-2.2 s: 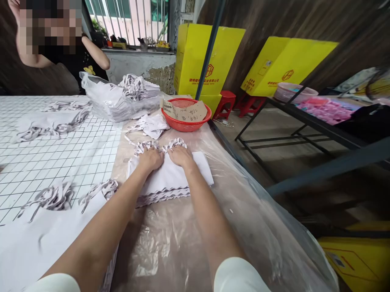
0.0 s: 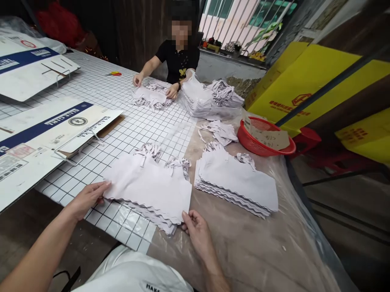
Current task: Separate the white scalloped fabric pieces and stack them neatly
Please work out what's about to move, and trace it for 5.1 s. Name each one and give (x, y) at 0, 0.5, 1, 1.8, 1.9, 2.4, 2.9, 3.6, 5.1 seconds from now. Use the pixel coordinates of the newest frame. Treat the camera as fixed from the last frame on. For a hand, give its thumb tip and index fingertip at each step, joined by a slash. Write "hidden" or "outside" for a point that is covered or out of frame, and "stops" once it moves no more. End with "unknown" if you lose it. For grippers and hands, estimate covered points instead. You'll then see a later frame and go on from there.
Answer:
white scalloped fabric piece: (149, 185) (150, 192) (229, 157) (261, 145) (254, 162) (244, 181) (239, 180) stops
white scalloped fabric piece: hidden hidden (177, 199) (177, 199) (177, 199) (177, 199) (177, 199) (177, 199) (155, 193)
right hand: (183, 211)/(187, 222) (184, 218)/(185, 223) (306, 160)/(298, 164) (302, 161)/(298, 160) (295, 177)/(292, 178) (282, 203)/(284, 215) (248, 173)/(251, 165) (212, 200)/(210, 205) (186, 217)/(185, 218)

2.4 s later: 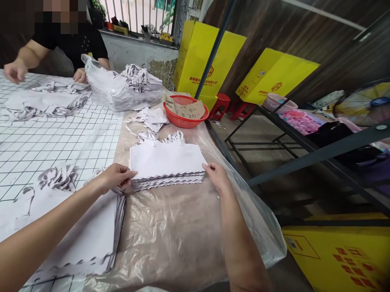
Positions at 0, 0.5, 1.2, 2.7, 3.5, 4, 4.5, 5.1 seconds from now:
white scalloped fabric piece: (79, 231) (79, 231) (79, 231) (43, 241) outside (154, 103) (166, 127) (165, 160)
left hand: (141, 174)/(126, 180) (165, 156)/(159, 143) (37, 184)/(31, 183) outside unknown
right hand: (201, 163)/(207, 171) (173, 149)/(175, 141) (134, 199)/(140, 203) (111, 235)/(122, 232) (136, 214)/(145, 214) (190, 108)/(190, 107) (198, 126)/(197, 128) (198, 161)/(202, 161)

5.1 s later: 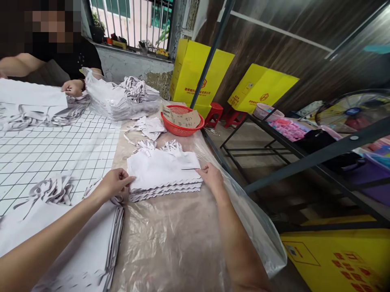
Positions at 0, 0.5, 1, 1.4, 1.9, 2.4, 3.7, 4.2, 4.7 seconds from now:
white scalloped fabric piece: (76, 247) (76, 247) (76, 247) (76, 247) (76, 247) outside (22, 269) outside (129, 103)
left hand: (137, 175)/(125, 178) (158, 168)/(157, 160) (150, 164)/(148, 153) (160, 155)/(158, 145) (132, 158)/(134, 150) outside outside unknown
right hand: (196, 169)/(199, 169) (193, 154)/(191, 157) (182, 158)/(182, 152) (176, 151)/(178, 144) (168, 159)/(170, 156) (95, 242)/(108, 244) (112, 247)/(125, 243) (115, 255)/(132, 254) (184, 104)/(181, 103)

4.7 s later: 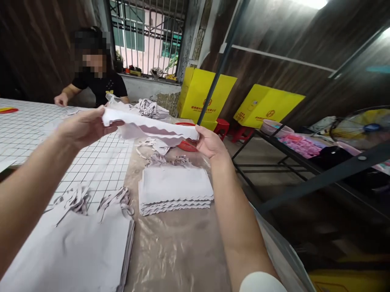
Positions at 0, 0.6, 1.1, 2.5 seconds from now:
white scalloped fabric piece: (151, 127) (174, 146) (176, 178) (175, 183)
left hand: (106, 108)/(117, 110) (145, 140)/(149, 140) (153, 183)/(143, 192) (85, 190)/(84, 183)
right hand: (194, 126)/(191, 125) (202, 147)/(200, 147) (204, 180)/(211, 185) (173, 190)/(177, 191)

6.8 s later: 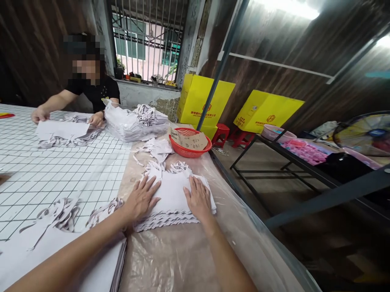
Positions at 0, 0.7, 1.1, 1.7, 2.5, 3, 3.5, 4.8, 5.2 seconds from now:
white scalloped fabric piece: (55, 255) (55, 255) (55, 255) (55, 255) outside outside outside (122, 180) (167, 155)
left hand: (159, 195)/(162, 182) (151, 192)/(154, 179) (162, 181)/(162, 169) (168, 187)/(168, 177) outside outside outside unknown
right hand: (184, 187)/(188, 175) (189, 180)/(189, 172) (193, 171)/(191, 173) (179, 180)/(179, 172) outside outside outside (185, 158)/(181, 161) (195, 155)/(193, 155)

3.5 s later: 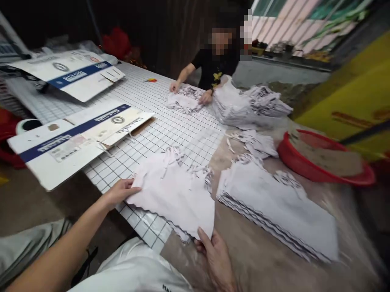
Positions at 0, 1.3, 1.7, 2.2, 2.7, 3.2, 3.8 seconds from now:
white scalloped fabric piece: (175, 197) (271, 167) (304, 164) (312, 196) (302, 206) (300, 209) (293, 204)
right hand: (198, 228)/(198, 228) (378, 188)/(364, 189) (350, 186)/(344, 184) (368, 226)/(359, 227) (311, 189)/(313, 173) (346, 222)/(360, 219) (344, 246)/(343, 251)

